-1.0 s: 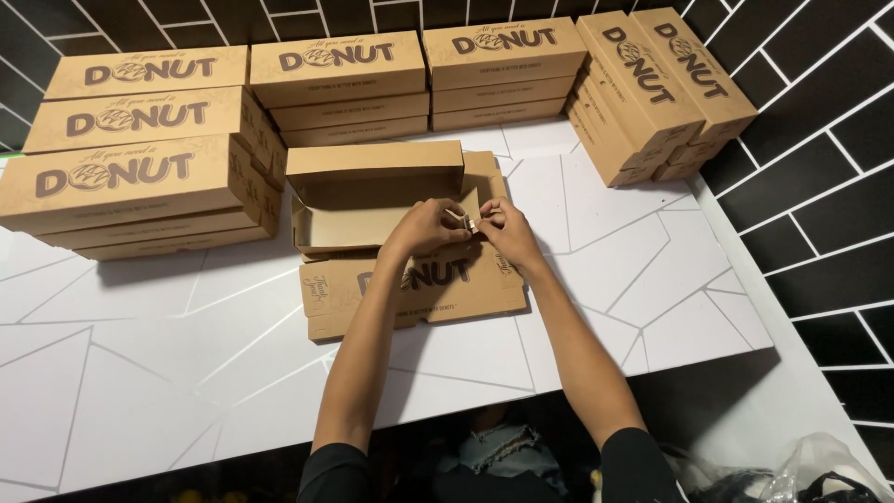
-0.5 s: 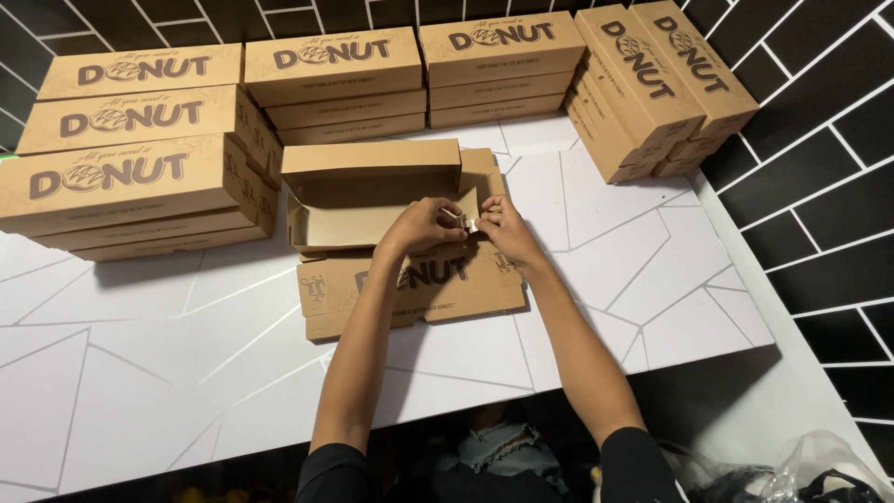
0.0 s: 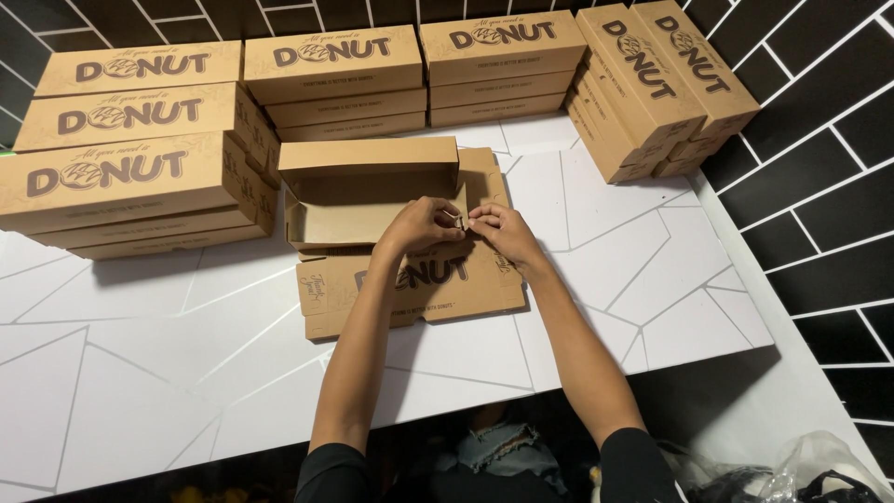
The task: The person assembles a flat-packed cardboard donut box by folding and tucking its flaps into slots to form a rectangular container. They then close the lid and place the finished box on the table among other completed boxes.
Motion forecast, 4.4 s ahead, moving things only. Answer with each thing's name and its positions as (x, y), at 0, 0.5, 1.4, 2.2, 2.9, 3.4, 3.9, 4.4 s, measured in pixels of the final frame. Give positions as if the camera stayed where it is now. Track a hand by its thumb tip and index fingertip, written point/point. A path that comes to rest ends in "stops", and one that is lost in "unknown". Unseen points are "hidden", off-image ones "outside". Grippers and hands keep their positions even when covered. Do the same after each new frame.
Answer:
brown cardboard donut box: (373, 196) (371, 195) (378, 196) (456, 204) (440, 189) (422, 215) (415, 220) (414, 213)
left hand: (462, 240)/(457, 218) (463, 241)/(457, 221) (460, 246)/(467, 226) (391, 264)/(405, 235) (403, 253)/(360, 209) (324, 223)/(304, 192) (316, 221)/(303, 196) (318, 217)/(308, 186)
right hand: (469, 226)/(469, 217) (462, 228)/(461, 216) (469, 213)/(472, 208) (488, 212)/(489, 176) (477, 220)/(477, 209) (516, 191)/(546, 180) (509, 210)/(511, 179) (517, 199)/(512, 179)

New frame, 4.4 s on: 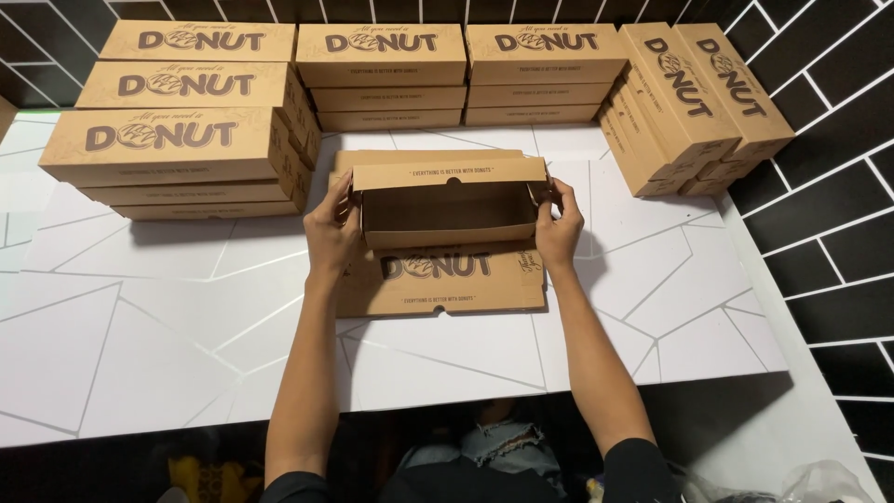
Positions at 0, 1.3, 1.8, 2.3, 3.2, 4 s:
left hand: (356, 198)/(351, 167) (351, 210)/(352, 186) (353, 207)/(352, 183) (353, 198)/(353, 183) (355, 220)/(364, 197) (373, 223)/(367, 214)
right hand: (548, 200)/(547, 181) (542, 194)/(547, 176) (544, 193)/(541, 177) (539, 195)/(542, 171) (526, 220)/(537, 188) (522, 210)/(533, 204)

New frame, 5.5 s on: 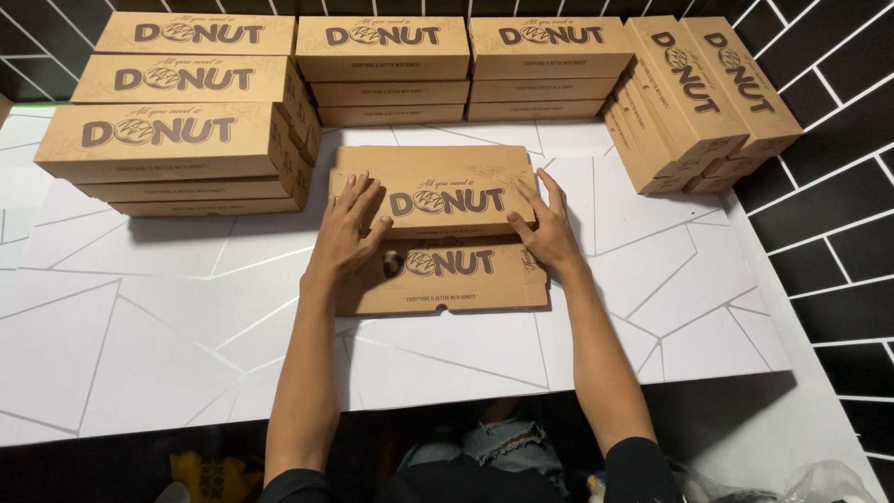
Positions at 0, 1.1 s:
left hand: (391, 219)/(381, 181) (416, 240)/(401, 205)
right hand: (506, 212)/(516, 182) (432, 246)/(434, 210)

